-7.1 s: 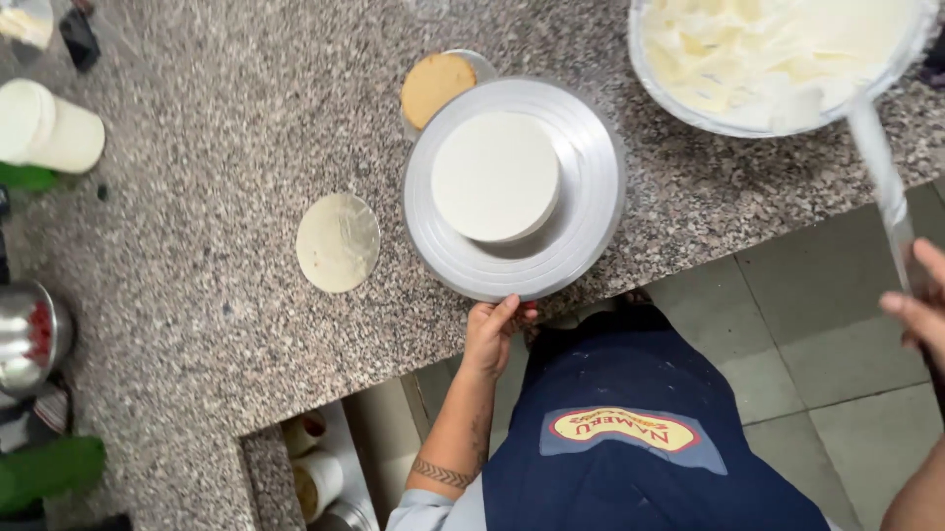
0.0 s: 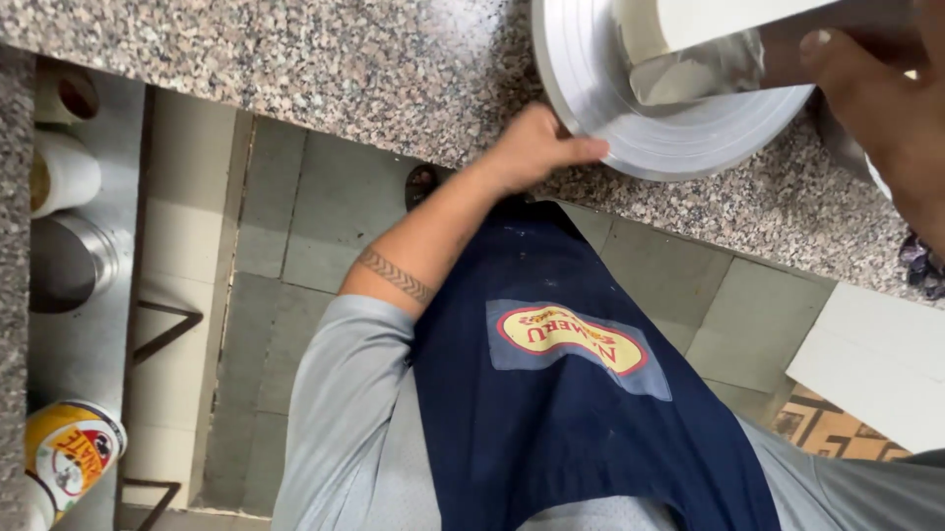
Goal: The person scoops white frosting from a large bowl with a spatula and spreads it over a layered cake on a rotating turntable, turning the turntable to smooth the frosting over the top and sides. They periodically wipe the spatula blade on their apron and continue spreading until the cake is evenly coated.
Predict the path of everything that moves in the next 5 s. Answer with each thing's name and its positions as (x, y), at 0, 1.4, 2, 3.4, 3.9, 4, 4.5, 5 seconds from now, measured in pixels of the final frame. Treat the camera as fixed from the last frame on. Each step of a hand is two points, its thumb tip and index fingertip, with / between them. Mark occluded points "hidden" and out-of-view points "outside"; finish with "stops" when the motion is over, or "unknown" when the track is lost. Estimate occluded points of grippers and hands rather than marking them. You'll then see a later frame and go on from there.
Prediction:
metal icing spatula with black handle: (790, 53) (775, 69) hidden (813, 154) (775, 187) (769, 192) (746, 213) (689, 203)
round silver cake turntable: (682, 44) (672, 51) (661, 49) (654, 46) (647, 53) (640, 42) stops
round white frosted cake: (701, 21) (689, 43) (664, 42) (670, 42) (669, 48) (658, 36) (658, 36) (660, 29)
left hand: (601, 147)/(610, 129) (564, 87)/(563, 83) (576, 109)/(579, 86) (497, 26)/(522, 7) (547, 156)/(542, 115) (550, 233)/(562, 227) (592, 253)/(606, 212) (559, 202)/(567, 186)
right hand: (807, 73)/(816, 49) (788, 86)/(780, 58) unknown

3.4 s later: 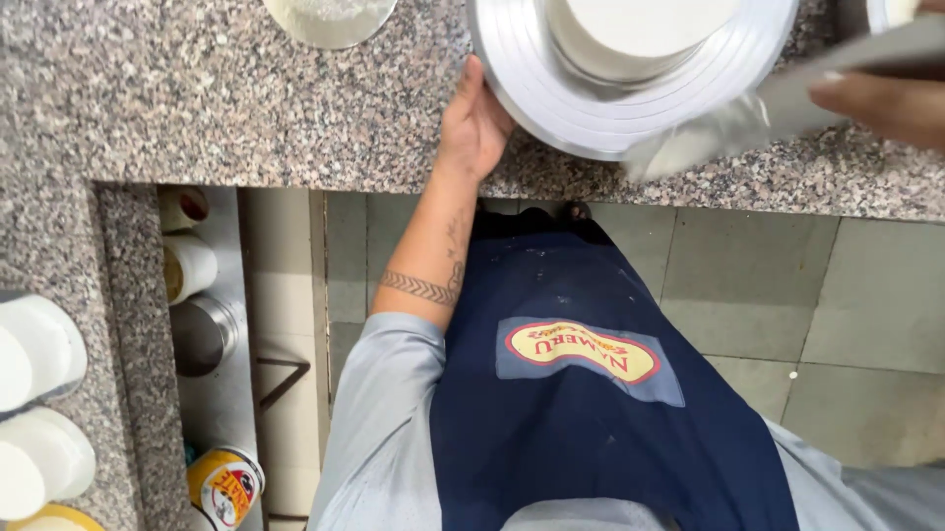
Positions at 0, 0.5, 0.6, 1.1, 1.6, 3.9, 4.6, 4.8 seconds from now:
metal icing spatula with black handle: (805, 96) (789, 137) (787, 144) (777, 170) (707, 174) hidden (897, 154) (844, 181)
round silver cake turntable: (632, 27) (623, 37) (613, 29) (613, 29) (620, 27) outside outside outside
round white frosted cake: (638, 21) (634, 28) (619, 21) (619, 21) (632, 11) outside outside outside
left hand: (468, 56)/(496, 29) (547, 160)/(536, 122) (569, 233)/(581, 225) (618, 245)/(626, 201) (576, 201)/(582, 184) (569, 55)/(574, 24) (571, 62)/(577, 38) (571, 62)/(577, 39)

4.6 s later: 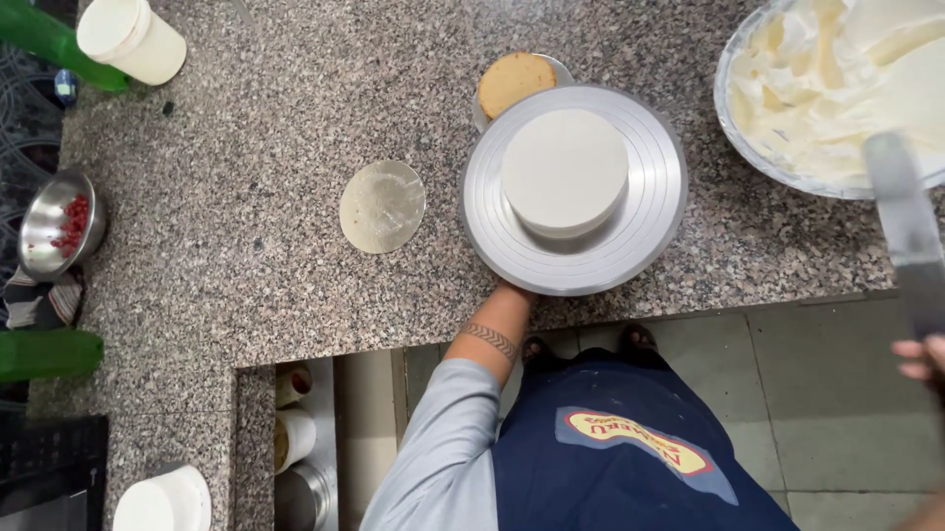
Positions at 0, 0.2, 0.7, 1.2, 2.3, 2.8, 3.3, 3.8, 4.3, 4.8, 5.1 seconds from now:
metal icing spatula with black handle: (918, 280) (872, 313) (870, 290) (694, 299) (638, 309) (621, 306) (822, 285) (823, 260) (837, 318) (817, 315) (704, 295)
round silver cake turntable: (573, 190) (580, 189) (563, 225) (563, 225) (563, 225) (563, 225) (547, 226) (563, 228) (562, 232) (571, 237) (571, 237)
round white frosted cake: (564, 171) (571, 168) (551, 216) (551, 216) (551, 216) (551, 216) (545, 214) (562, 215) (555, 221) (569, 231) (569, 231)
left hand: (568, 262)/(570, 246) (569, 262)/(571, 246) (390, 247)/(401, 239) (641, 358)/(658, 333) (642, 354)/(663, 337) (630, 358)/(649, 339) (542, 335)/(551, 348) (589, 323)/(603, 336) (462, 227)/(467, 219) (642, 404)/(673, 389) (671, 375)/(710, 373)
right hand: (912, 341)/(890, 351) (868, 350)/(859, 348) (831, 359)/(846, 329) (697, 358)/(702, 299) (648, 360)/(641, 308) (636, 357)/(626, 307) (800, 317)/(809, 275) (814, 316)/(829, 278) (834, 356)/(821, 347) (811, 343)/(792, 341) (723, 322)/(704, 298)

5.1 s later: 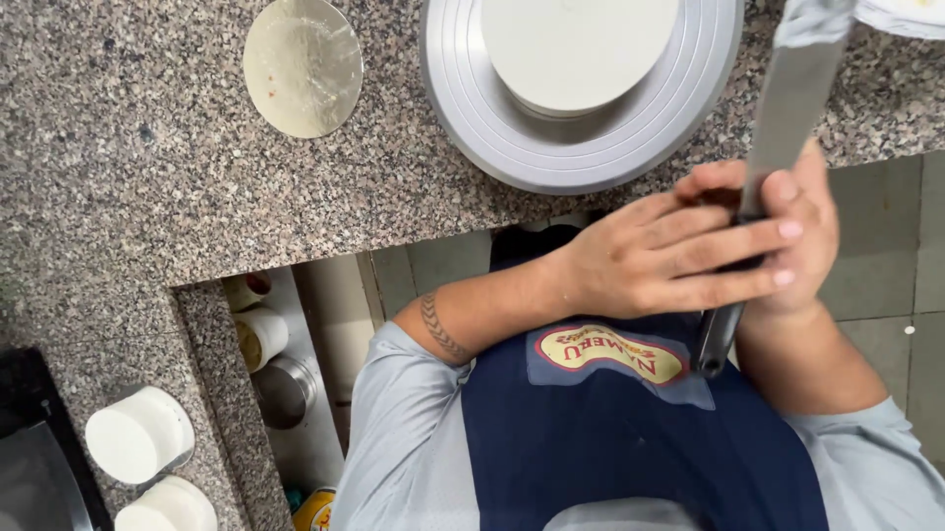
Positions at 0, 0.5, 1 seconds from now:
metal icing spatula with black handle: (778, 140) (700, 181) (693, 182)
left hand: (711, 258)/(778, 265) (685, 274)/(730, 291) (671, 278)/(715, 284)
right hand: (795, 179)/(762, 138) (757, 195)/(648, 173) (741, 208)/(664, 165)

